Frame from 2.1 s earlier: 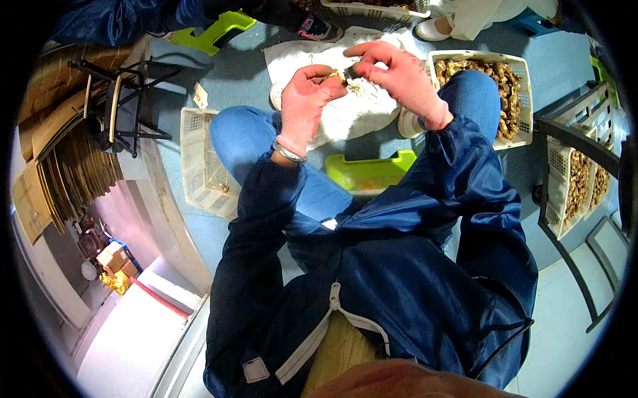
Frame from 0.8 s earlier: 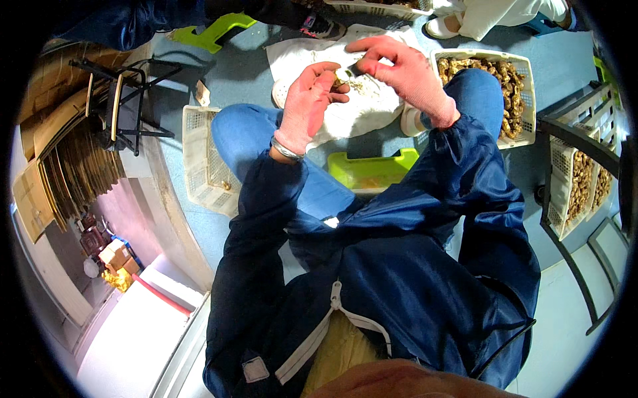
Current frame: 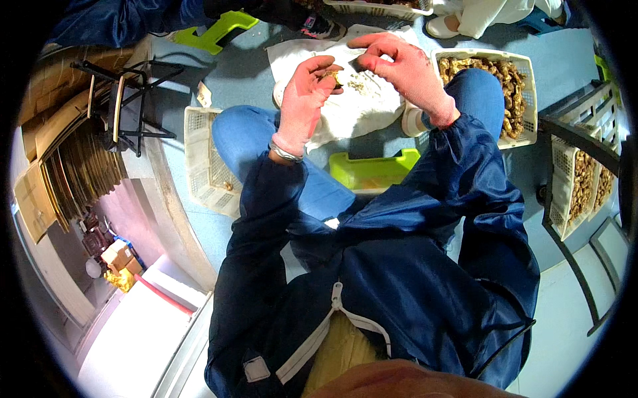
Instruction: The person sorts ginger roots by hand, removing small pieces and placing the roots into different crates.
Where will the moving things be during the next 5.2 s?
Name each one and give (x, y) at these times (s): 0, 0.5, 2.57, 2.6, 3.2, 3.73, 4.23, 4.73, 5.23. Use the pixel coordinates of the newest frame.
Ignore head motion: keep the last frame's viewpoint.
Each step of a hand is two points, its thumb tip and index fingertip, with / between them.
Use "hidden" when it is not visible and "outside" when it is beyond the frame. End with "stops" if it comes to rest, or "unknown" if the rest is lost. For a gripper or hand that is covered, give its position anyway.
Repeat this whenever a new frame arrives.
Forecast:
small metal blade: (357, 65) (347, 73) (353, 77) (352, 75) (355, 68) (357, 63) hidden hidden hidden
small ginger piece: (338, 77) (333, 78) (342, 84) (341, 81) (337, 75) (334, 77) (198, 155) hidden hidden
left hand: (331, 76)/(330, 60) (327, 75)/(337, 67) (330, 73)/(337, 69) (330, 74)/(338, 70) (324, 69)/(335, 65) (322, 73)/(330, 66) (201, 153)/(201, 152) (181, 56)/(184, 46) outside
right hand: (360, 67)/(362, 64) (358, 69)/(358, 69) (364, 71)/(359, 68) (364, 71)/(361, 69) (363, 65)/(354, 55) (362, 63)/(358, 51) (357, 80)/(359, 74) (358, 82)/(356, 69) (368, 84)/(369, 79)

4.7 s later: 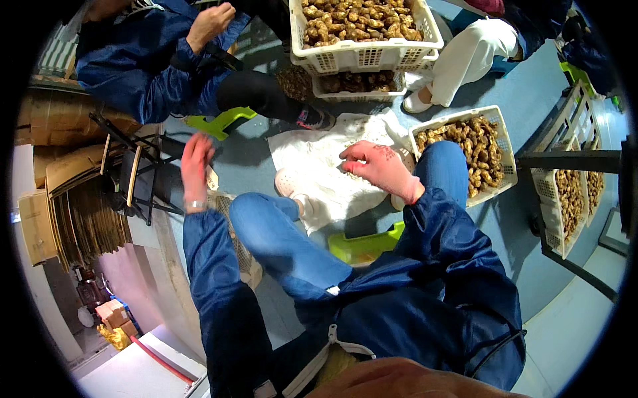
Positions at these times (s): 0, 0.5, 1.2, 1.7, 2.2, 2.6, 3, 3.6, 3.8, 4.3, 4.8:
small metal blade: hidden hidden hidden (345, 146) (341, 146) (348, 153) (355, 153) (351, 165) (351, 162) (349, 166) (353, 151)
elongated ginger root: hidden hidden (304, 26) (320, 138) (337, 161) (337, 162) (341, 166) (335, 173) stops
stubby ginger root: hidden hidden hidden (319, 166) (330, 199) (328, 200) (329, 206) stops
left hand: (199, 142)/(201, 132) (354, 30)/(336, 10) (296, 3)/(298, 2) (301, 128)/(325, 132) (326, 156)/(340, 157) (333, 164)/(341, 154) (340, 173)/(345, 159) (344, 178)/(344, 161) (345, 178)/(345, 162) (339, 173)/(344, 162) (339, 186)/(346, 162)
right hand: (347, 170)/(345, 159) (354, 172)/(355, 168) (361, 164)/(359, 159) (355, 145)/(347, 139) (350, 145)/(344, 140) (352, 150)/(350, 145) (359, 154)/(357, 155) (357, 162)/(356, 162) (355, 164)/(356, 162) (353, 164)/(353, 162) (358, 148)/(357, 148)

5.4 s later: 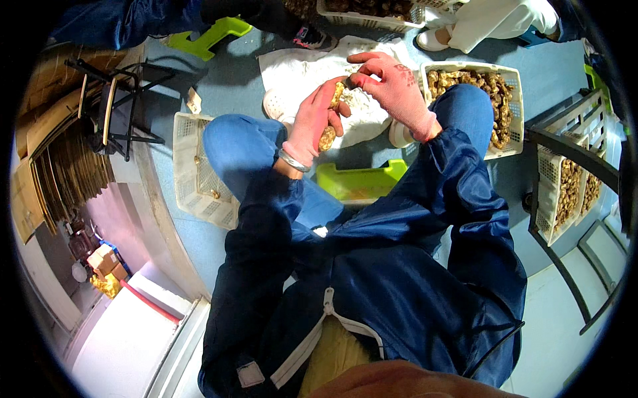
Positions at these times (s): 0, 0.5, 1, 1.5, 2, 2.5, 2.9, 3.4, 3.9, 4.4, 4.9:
small metal blade: (350, 82) (359, 73) (356, 75) (353, 77) (351, 78) (346, 80) (338, 89) (349, 88) (350, 94) (350, 86) (350, 85)
stubby ginger root: (326, 138) (321, 139) (317, 139) (318, 140) (323, 142) (315, 140) (309, 138) (322, 142) (324, 145) stops
left hand: (331, 83)/(347, 81) (324, 85)/(342, 82) (324, 90)/(341, 84) (323, 88)/(340, 83) (326, 87)/(342, 82) (314, 85)/(332, 95) (314, 82)/(329, 99) (322, 84)/(343, 101) (330, 86)/(344, 101) (335, 91)/(346, 80) (338, 95)/(347, 85)
right hand: (358, 80)/(358, 79) (364, 73)/(363, 72) (361, 74)/(359, 74) (358, 76)/(358, 76) (359, 77)/(356, 78) (357, 77)/(357, 78) (351, 87)/(345, 89) (355, 85)/(346, 76) (355, 87)/(352, 85) (359, 82)/(356, 81) (358, 84)/(357, 83)

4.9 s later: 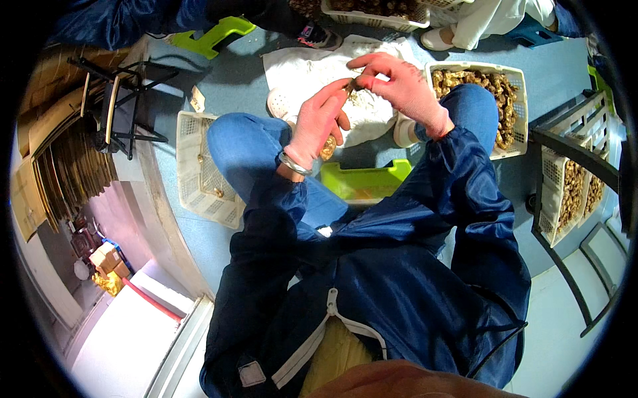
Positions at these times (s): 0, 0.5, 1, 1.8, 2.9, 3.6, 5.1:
small metal blade: (356, 84) (359, 77) (358, 78) (356, 77) (361, 71) (379, 67) (338, 81)
elongated ginger root: (348, 91) (339, 96) (338, 97) (334, 93) (334, 94) (159, 111) (326, 67)
stubby ginger root: (327, 147) (320, 146) (314, 145) (310, 141) (316, 142) (180, 157) hidden
left hand: (344, 93)/(353, 83) (334, 90)/(349, 85) (325, 89)/(346, 91) (328, 95)/(337, 82) (318, 79)/(343, 88) (146, 118)/(160, 96) (306, 52)/(323, 48)
right hand: (363, 82)/(363, 82) (365, 79)/(364, 77) (365, 79)/(368, 78) (364, 78)/(364, 77) (365, 76)/(368, 76) (385, 65)/(381, 56) (345, 80)/(338, 76)

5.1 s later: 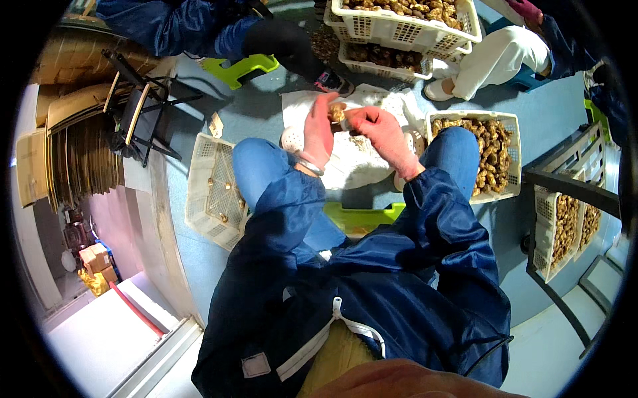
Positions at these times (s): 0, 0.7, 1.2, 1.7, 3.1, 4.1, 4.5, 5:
small metal blade: (346, 123) (359, 108) (360, 112) (361, 115) (367, 121) (364, 122) (360, 127) (361, 127)
elongated ginger root: (337, 111) (345, 109) (358, 115) (351, 112) (355, 131) stops
left hand: (321, 96)/(335, 94) (333, 102)/(346, 99) (346, 114)/(359, 103) (347, 117)/(352, 101) (364, 141)/(363, 125) (360, 143)/(359, 125) (358, 143)/(356, 126) (364, 140)/(364, 125)
right hand: (352, 123)/(346, 119) (368, 109)/(368, 109) (368, 109)/(367, 108) (372, 110)/(369, 107) (374, 120)/(373, 121) stops

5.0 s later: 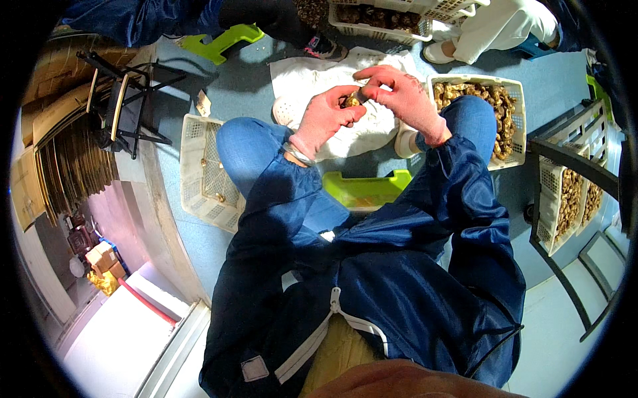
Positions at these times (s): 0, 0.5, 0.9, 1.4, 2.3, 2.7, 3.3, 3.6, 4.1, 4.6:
left hand: (365, 109)/(363, 92) (362, 107)/(358, 87) (356, 102)/(358, 85) (356, 108)/(358, 89) (359, 113)/(355, 93) (359, 112)/(352, 93) (357, 108)/(351, 92) (359, 104)/(355, 88) (355, 101)/(352, 74) (357, 104)/(352, 73)

